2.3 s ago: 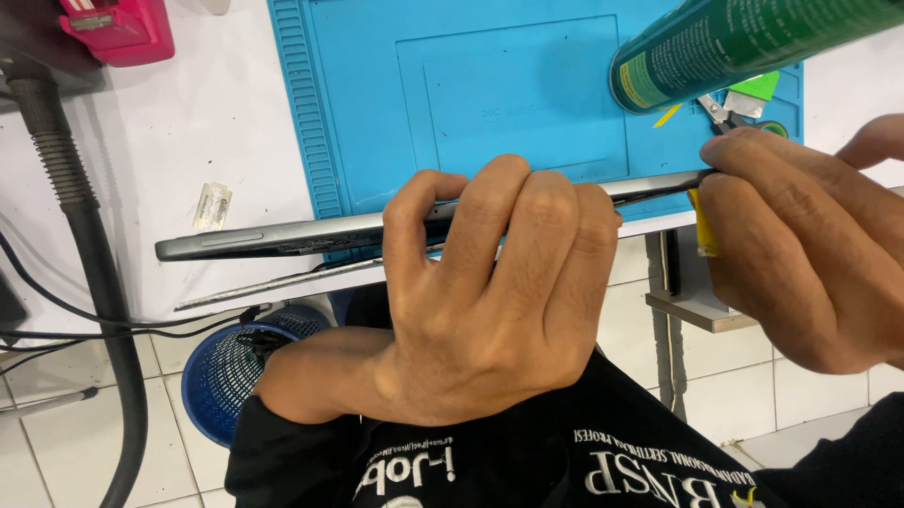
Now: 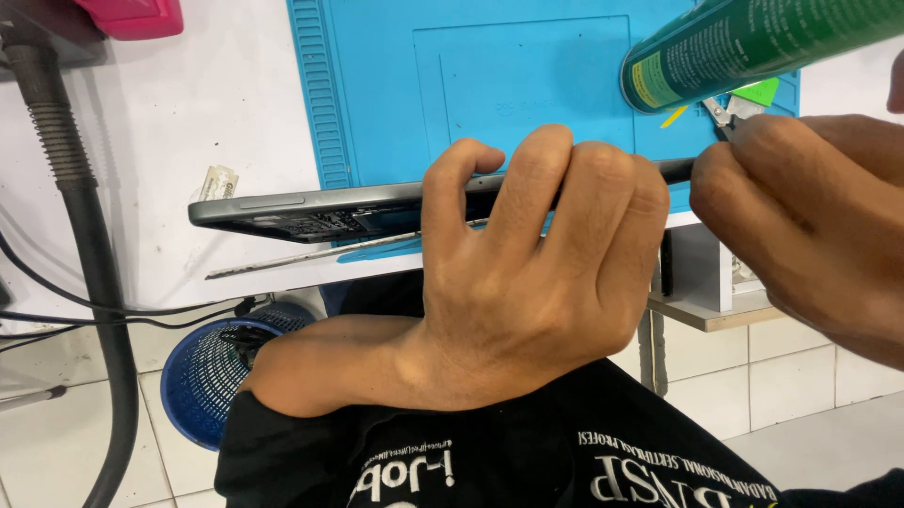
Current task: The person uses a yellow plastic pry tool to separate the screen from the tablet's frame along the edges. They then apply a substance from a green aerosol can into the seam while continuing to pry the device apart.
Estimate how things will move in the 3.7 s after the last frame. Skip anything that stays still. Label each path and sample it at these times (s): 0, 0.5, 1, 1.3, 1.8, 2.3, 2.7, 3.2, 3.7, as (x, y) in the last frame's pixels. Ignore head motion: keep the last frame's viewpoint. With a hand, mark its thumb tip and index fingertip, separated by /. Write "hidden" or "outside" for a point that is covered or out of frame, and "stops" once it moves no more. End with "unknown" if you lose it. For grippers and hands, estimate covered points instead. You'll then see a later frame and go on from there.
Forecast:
gray tablet with partly detached screen: (459, 202) (463, 203) (475, 207) (502, 211) (504, 209) (504, 207) (504, 206) (510, 202) (537, 184)
yellow plastic pry tool: hidden hidden hidden (750, 202) (738, 201) (735, 195) (740, 193) (748, 204) (865, 208)
left hand: (584, 178)/(621, 190) (587, 172)/(615, 196) (602, 182)/(623, 206) (632, 189)/(648, 218) (635, 203)/(661, 204) (625, 221)/(681, 192) (641, 203)/(673, 206) (613, 197)/(665, 191) (610, 182)/(667, 173)

